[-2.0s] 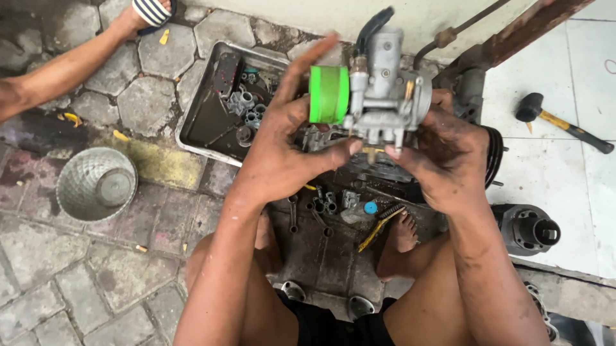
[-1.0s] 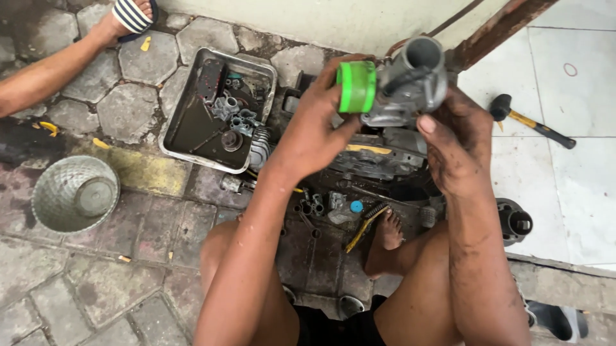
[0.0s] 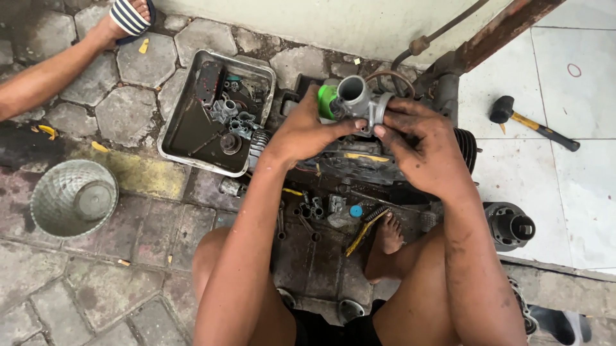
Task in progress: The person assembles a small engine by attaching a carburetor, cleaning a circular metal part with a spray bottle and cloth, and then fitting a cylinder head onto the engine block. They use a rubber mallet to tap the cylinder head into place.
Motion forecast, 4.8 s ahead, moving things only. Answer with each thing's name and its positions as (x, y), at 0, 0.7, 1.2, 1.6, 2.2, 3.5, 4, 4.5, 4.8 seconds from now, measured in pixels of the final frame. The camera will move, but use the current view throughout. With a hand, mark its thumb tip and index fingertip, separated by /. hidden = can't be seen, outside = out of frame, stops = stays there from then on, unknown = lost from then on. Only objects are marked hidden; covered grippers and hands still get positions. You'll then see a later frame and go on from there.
grey carburetor with green tape: (354, 104) (349, 114) (354, 116) (349, 119) (351, 111) (356, 111) (354, 116) (348, 113) (343, 116)
left hand: (367, 126)/(339, 103) (364, 135)/(331, 114) (362, 134)/(337, 104) (345, 141)/(333, 107) (344, 132)/(334, 102) (350, 127)/(338, 102) (351, 138)/(344, 109) (341, 139)/(343, 111) (338, 136)/(341, 105)
right hand: (383, 126)/(375, 116) (392, 120)/(380, 116) (395, 112)/(386, 99) (399, 103)/(385, 89) (373, 114)/(377, 92) (394, 107)/(390, 88) (399, 100)/(387, 90) (416, 100)/(402, 91) (404, 103)/(393, 93)

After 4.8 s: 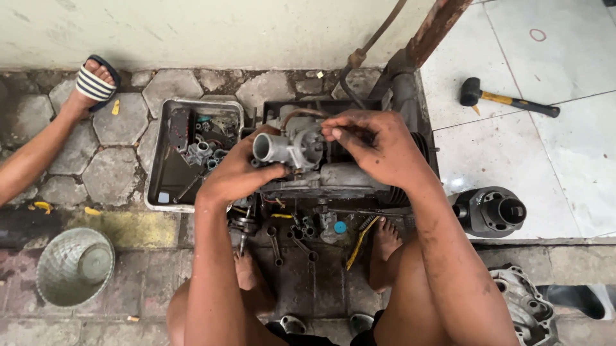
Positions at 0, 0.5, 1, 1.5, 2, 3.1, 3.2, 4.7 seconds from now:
grey carburetor with green tape: (290, 149) (295, 150) (285, 140) (214, 138) (238, 128) (228, 128) (201, 116) (284, 158)
left hand: (287, 171)/(287, 138) (287, 173)/(285, 145) (284, 159)/(279, 139) (219, 150)/(212, 166) (246, 136)/(248, 139) (228, 151)/(242, 124) (214, 147)/(215, 102) (280, 176)/(290, 136)
right hand: (334, 131)/(322, 123) (334, 129)/(320, 122) (338, 129)/(329, 122) (335, 141)/(328, 130) (340, 128)/(335, 122) (320, 153)/(315, 112) (320, 150)/(314, 110) (341, 148)/(330, 128)

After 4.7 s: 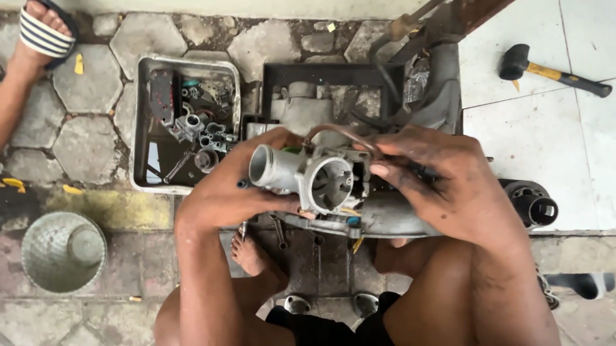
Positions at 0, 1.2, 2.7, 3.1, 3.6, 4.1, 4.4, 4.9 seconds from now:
grey carburetor with green tape: (306, 178) (325, 181) (322, 185) (318, 183) (324, 183) (326, 182) (326, 183) (331, 185)
left hand: (303, 207)/(311, 144) (321, 215)/(305, 163) (328, 216)/(313, 163) (326, 214)/(311, 159) (332, 215)/(316, 163) (334, 216)/(316, 166) (335, 212)/(314, 164) (326, 230)/(323, 166)
right hand: (383, 174)/(371, 148) (377, 157)/(364, 124) (374, 149)/(359, 123) (368, 152)/(355, 128) (378, 149)/(370, 128) (385, 146)/(377, 125) (372, 155)/(367, 143) (360, 214)/(361, 165)

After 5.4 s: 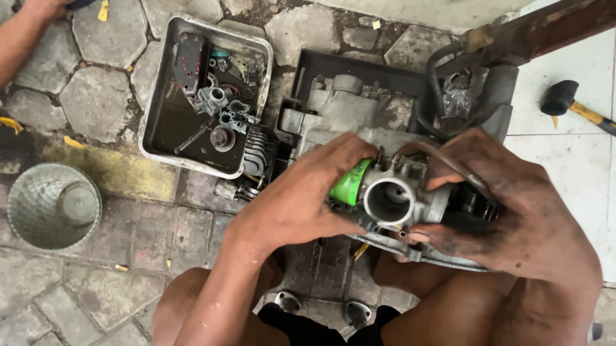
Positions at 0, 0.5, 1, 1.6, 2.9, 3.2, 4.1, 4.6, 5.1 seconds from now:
grey carburetor with green tape: (390, 197) (394, 190) (393, 188) (390, 190) (394, 193) (390, 183) (389, 182) (389, 180) (388, 187)
left hand: (381, 242)/(380, 160) (375, 225)/(381, 154) (374, 216)/(381, 154) (364, 210)/(374, 147) (423, 193)/(395, 138) (406, 169)/(398, 138) (404, 163)/(397, 130) (405, 176)/(392, 134) (428, 182)/(423, 123)
right hand: (413, 240)/(425, 187) (415, 219)/(436, 177) (410, 225)/(444, 162) (430, 225)/(436, 166) (504, 211)/(514, 170) (498, 199)/(513, 171) (479, 229)/(490, 195) (455, 225)/(465, 192) (437, 216)/(437, 188)

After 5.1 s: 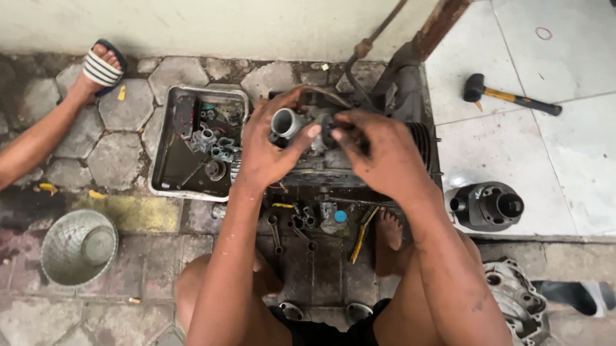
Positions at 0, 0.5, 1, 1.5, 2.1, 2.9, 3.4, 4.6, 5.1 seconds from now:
left hand: (324, 121)/(309, 84) (214, 88)/(254, 61) (321, 76)/(354, 79) (219, 61)/(308, 52) (286, 122)/(277, 134) (273, 146)/(277, 134) (277, 145)/(280, 132) (286, 144)/(285, 113) (224, 172)/(206, 128)
right hand: (336, 142)/(334, 126) (372, 136)/(371, 130) (375, 141)/(374, 136) (348, 142)/(352, 129) (298, 128)/(294, 93) (303, 145)/(290, 111) (308, 155)/(309, 113) (319, 157)/(321, 111) (334, 148)/(345, 117)

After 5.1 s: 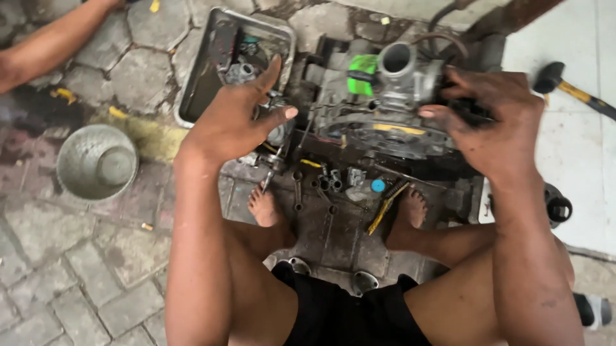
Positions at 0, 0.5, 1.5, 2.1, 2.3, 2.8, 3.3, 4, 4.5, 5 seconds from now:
left hand: (293, 111)/(276, 56) (255, 121)/(239, 90) (221, 113)/(215, 102) (235, 116)/(225, 105) (252, 121)/(243, 110) (283, 112)/(270, 98) (257, 125)/(246, 111) (255, 123)/(243, 111) (277, 123)/(267, 109) (321, 140)/(308, 131)
right hand: (422, 108)/(449, 73) (454, 114)/(462, 98) (265, 133)/(264, 123) (281, 160)/(280, 146) (307, 181)/(306, 167) (332, 218)/(336, 201) (330, 253)/(323, 215) (340, 219)/(344, 193) (369, 192)/(368, 172) (351, 191)/(349, 173)

